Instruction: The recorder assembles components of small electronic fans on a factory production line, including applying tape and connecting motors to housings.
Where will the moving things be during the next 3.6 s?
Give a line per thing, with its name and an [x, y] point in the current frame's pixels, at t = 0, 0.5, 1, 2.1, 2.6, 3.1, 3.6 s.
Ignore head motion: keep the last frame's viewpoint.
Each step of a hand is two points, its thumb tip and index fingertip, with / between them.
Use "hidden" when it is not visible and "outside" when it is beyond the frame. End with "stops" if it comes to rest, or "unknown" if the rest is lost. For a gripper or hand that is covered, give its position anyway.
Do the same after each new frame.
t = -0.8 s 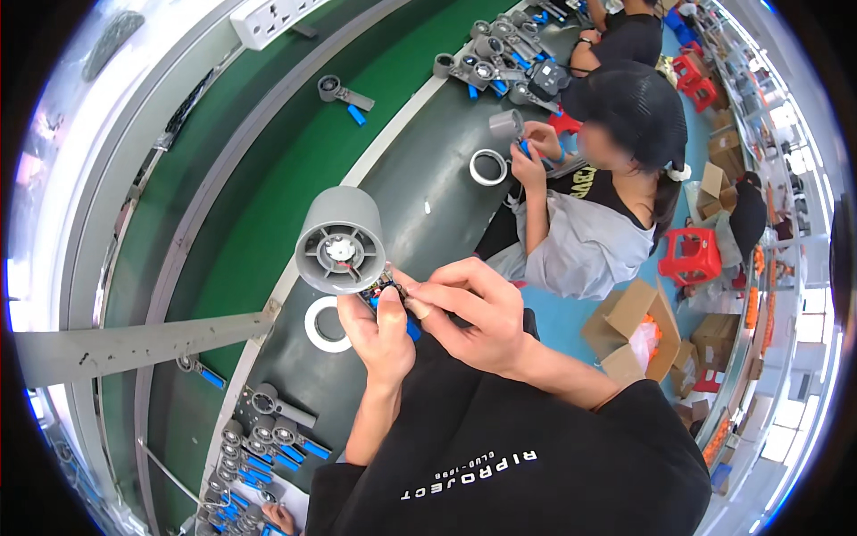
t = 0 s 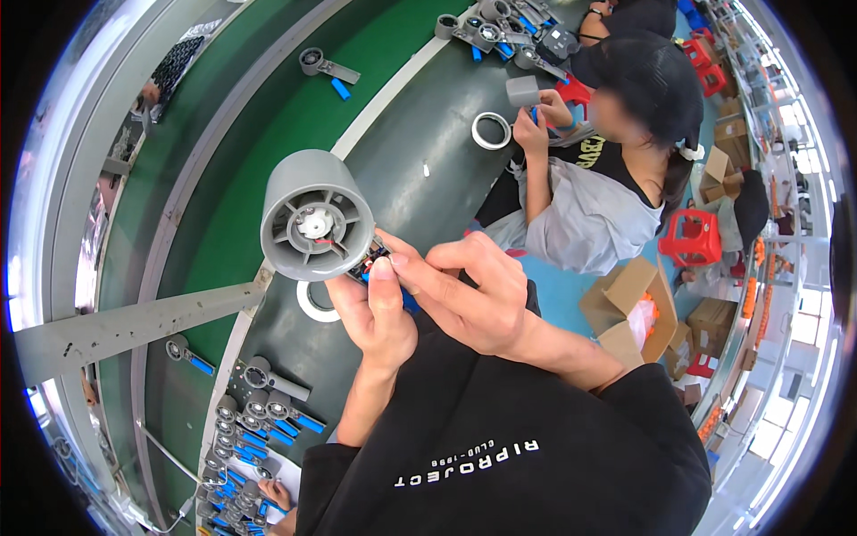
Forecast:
left hand: [383, 260]/[359, 220] [389, 272]/[352, 205] [376, 262]/[361, 215] [376, 274]/[371, 216] [362, 268]/[345, 217] [354, 271]/[365, 239] [365, 264]/[371, 225]
right hand: [420, 276]/[403, 256] [418, 281]/[403, 254] [413, 289]/[389, 256] [407, 292]/[393, 257] [413, 285]/[393, 248] [402, 312]/[380, 273] [402, 303]/[386, 263]

